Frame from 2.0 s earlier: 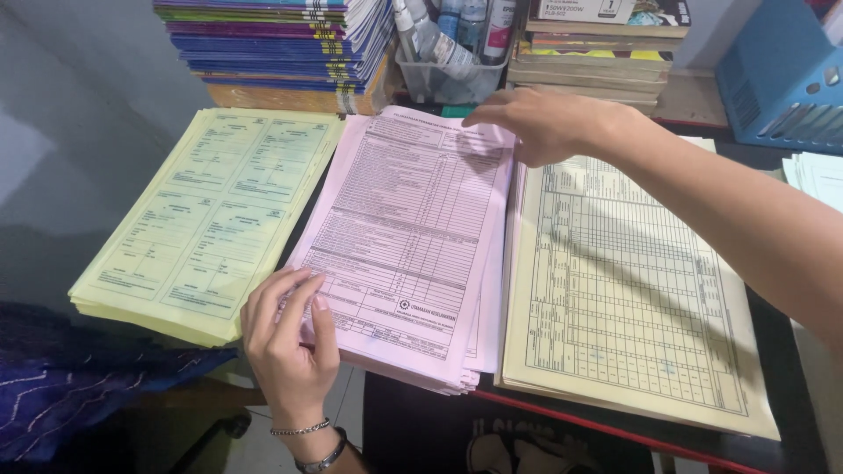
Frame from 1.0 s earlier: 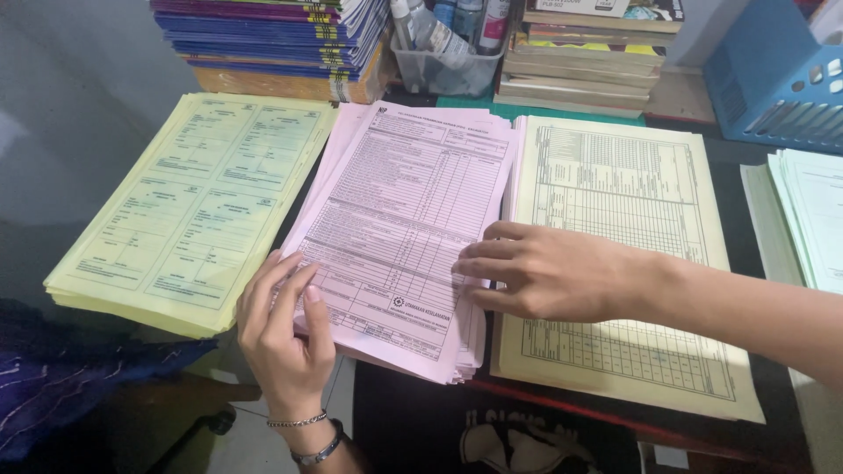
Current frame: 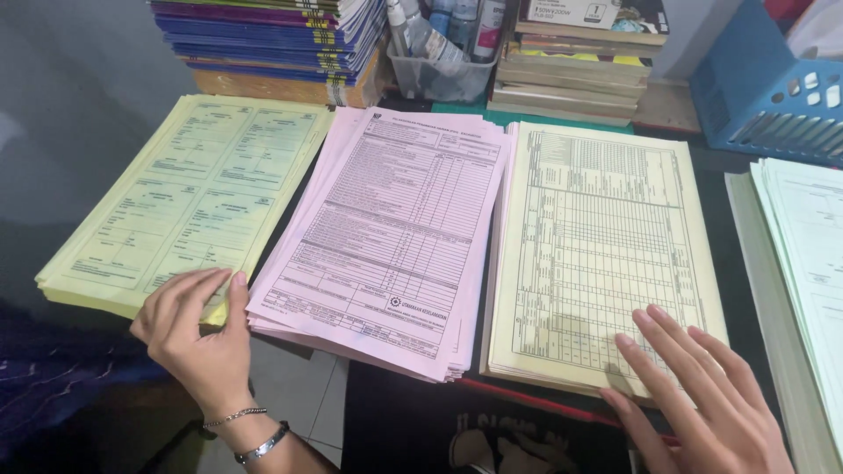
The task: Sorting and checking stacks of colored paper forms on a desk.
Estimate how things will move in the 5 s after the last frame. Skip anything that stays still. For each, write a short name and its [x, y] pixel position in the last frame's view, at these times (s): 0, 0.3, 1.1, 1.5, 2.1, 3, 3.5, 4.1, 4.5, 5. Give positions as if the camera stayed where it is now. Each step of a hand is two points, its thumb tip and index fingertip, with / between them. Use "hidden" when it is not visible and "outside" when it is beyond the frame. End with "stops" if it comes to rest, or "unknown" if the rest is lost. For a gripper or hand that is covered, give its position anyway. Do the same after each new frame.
pale yellow grid form: [606, 250] [606, 250] [612, 263] [610, 260] [597, 260] [216, 209] [192, 206] [178, 204] [182, 203] [195, 203]
left hand: [239, 273]/[228, 273] [243, 284]/[250, 278] [596, 375]/[598, 379] [576, 355]/[572, 353] [599, 370]/[597, 365] [116, 310]/[125, 279] [131, 308]/[131, 283] [138, 306]/[160, 275] [150, 308]/[164, 270] [152, 304]/[167, 270]
right hand: [602, 395]/[617, 340] [642, 393]/[632, 360] [672, 405]/[682, 387] [701, 391]/[697, 374] [651, 415]/[653, 382] [629, 391]/[631, 376] [628, 392]/[629, 374] [627, 393]/[629, 374] [632, 392]/[627, 374] [651, 385]/[639, 379]

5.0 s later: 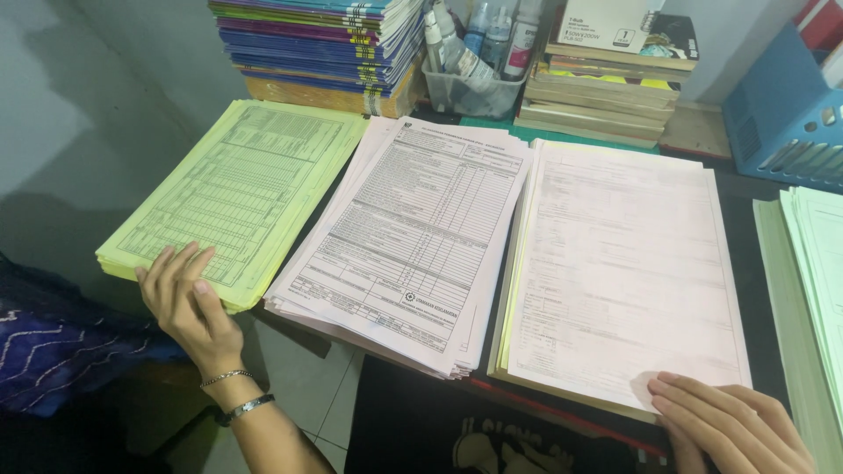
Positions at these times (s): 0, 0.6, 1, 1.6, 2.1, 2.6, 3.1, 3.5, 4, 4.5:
pink form with faint print: [626, 273] [634, 270] [649, 281] [468, 215] [437, 220] [442, 232] [433, 240] stops
left hand: [198, 281]/[213, 253] [433, 338]/[440, 315] [638, 414]/[653, 390] [406, 293]/[407, 273] [333, 282]/[367, 272] [388, 342]/[382, 294] [405, 357]/[394, 300] [405, 359]/[393, 306] [403, 353]/[389, 298] [410, 358]/[396, 298]
right hand: [659, 404]/[648, 397] [685, 411]/[677, 395] [684, 430]/[686, 411] [668, 420]/[671, 402] [667, 419]/[666, 402] [664, 416]/[664, 401] [664, 412]/[661, 398] [664, 410]/[662, 397] [664, 411]/[659, 398] [683, 418]/[670, 397]

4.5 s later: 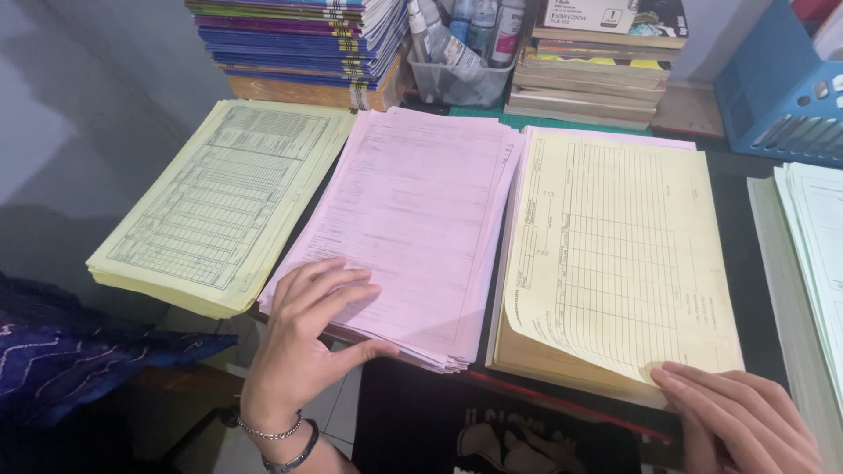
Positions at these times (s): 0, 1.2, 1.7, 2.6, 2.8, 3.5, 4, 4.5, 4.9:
pale yellow lined form: [619, 257] [612, 267] [613, 268] [271, 183] [232, 194] [223, 196] stops
left hand: [398, 352]/[381, 292] [572, 361]/[584, 360] [587, 376]/[605, 377] [249, 264]/[240, 260] [187, 270]/[185, 271] [167, 276]/[184, 261] [184, 282]/[202, 256] [191, 286]/[209, 256] [581, 402]/[594, 365]
right hand: [671, 397]/[657, 378] [663, 421]/[656, 401] [664, 433]/[654, 404] [644, 395]/[641, 386] [644, 396]/[641, 385] [643, 392]/[640, 385] [637, 397]/[630, 373] [677, 390]/[660, 375] [700, 397]/[683, 381]

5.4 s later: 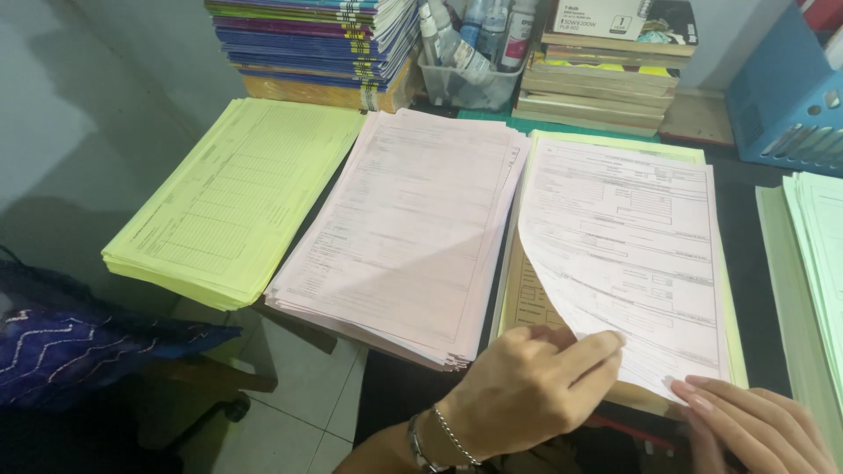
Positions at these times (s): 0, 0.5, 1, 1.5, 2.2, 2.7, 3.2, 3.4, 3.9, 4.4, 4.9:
pink form with boxed sections: [626, 263] [462, 217] [412, 224] [420, 233] [407, 229] [405, 231] stops
pale yellow docket form: [619, 141] [619, 141] [619, 141] [619, 141] [619, 141] [619, 141] [625, 261] [623, 264] [620, 267] [615, 267] [476, 223]
left hand: [609, 358]/[611, 354] [384, 290]/[393, 272] [331, 297]/[349, 282] [332, 309]/[353, 288] [330, 321]/[349, 297] [363, 343]/[368, 307] [366, 337]/[375, 306] [396, 360]/[403, 337] [592, 366]/[614, 357] [586, 354]/[599, 351] [410, 283]/[400, 262]
right hand: [683, 410]/[682, 390] [663, 400]/[668, 378] [663, 401]/[666, 378] [635, 406]/[640, 375] [638, 404]/[641, 380] [652, 401]/[639, 381] [672, 400]/[675, 385] [677, 418]/[692, 376] [678, 405]/[695, 380] [672, 417]/[727, 377] [660, 396]/[666, 387]

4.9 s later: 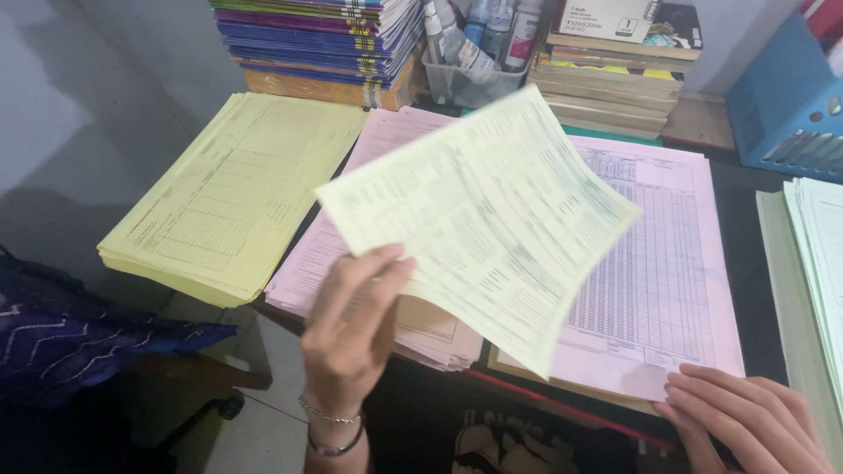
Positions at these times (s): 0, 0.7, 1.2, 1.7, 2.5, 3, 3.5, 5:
pale yellow docket form: [481, 224] [203, 188] [228, 186] [231, 189] [238, 188] stops
pink form with dense table: [632, 261] [632, 261] [632, 261] [616, 253] [615, 256] [614, 270] [443, 212] [416, 221]
left hand: [413, 283]/[404, 262] [144, 264]/[144, 263] [162, 273]/[175, 258] [184, 273]/[204, 252] [548, 368]/[568, 354] [564, 352]/[575, 344] [355, 286]/[368, 268] [320, 298]/[339, 271]
right hand: [661, 399]/[668, 390] [674, 387]/[665, 387] [672, 391]/[664, 388] [669, 391]/[665, 385] [668, 398]/[674, 385] [671, 419]/[695, 377] [666, 416]/[687, 381] [663, 412]/[670, 391]

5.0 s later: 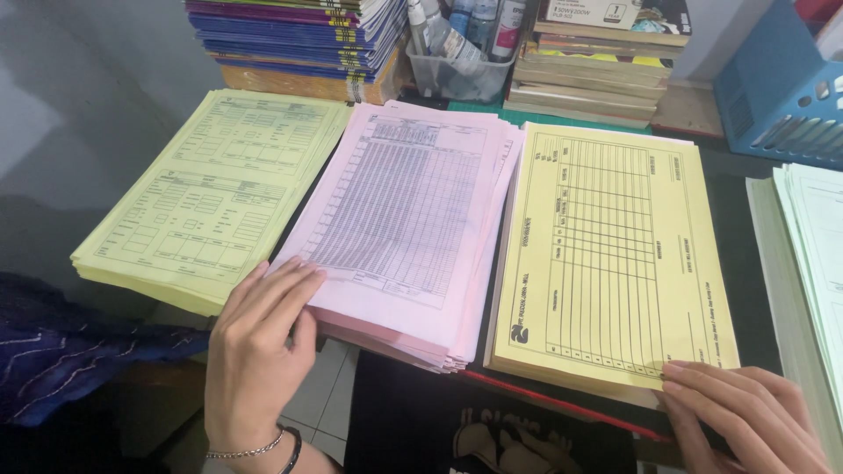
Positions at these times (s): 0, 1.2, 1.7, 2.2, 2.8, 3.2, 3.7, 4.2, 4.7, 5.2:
bright yellow table form: [610, 248] [618, 257] [586, 251] [304, 180] [223, 190] stops
left hand: [303, 301]/[322, 272] [615, 388]/[663, 365] [579, 343]/[579, 339] [257, 260]/[266, 247] [158, 277]/[168, 257] [147, 275]/[160, 264] [157, 271]/[172, 247] [179, 281]/[195, 247] stops
right hand: [656, 404]/[663, 383] [681, 398]/[688, 384] [660, 403]/[677, 385] [655, 381]/[665, 379] [658, 381]/[664, 379] [661, 379]/[661, 380] [665, 376]/[661, 379] [648, 389]/[653, 372] [663, 377]/[653, 367] [682, 392]/[676, 372]

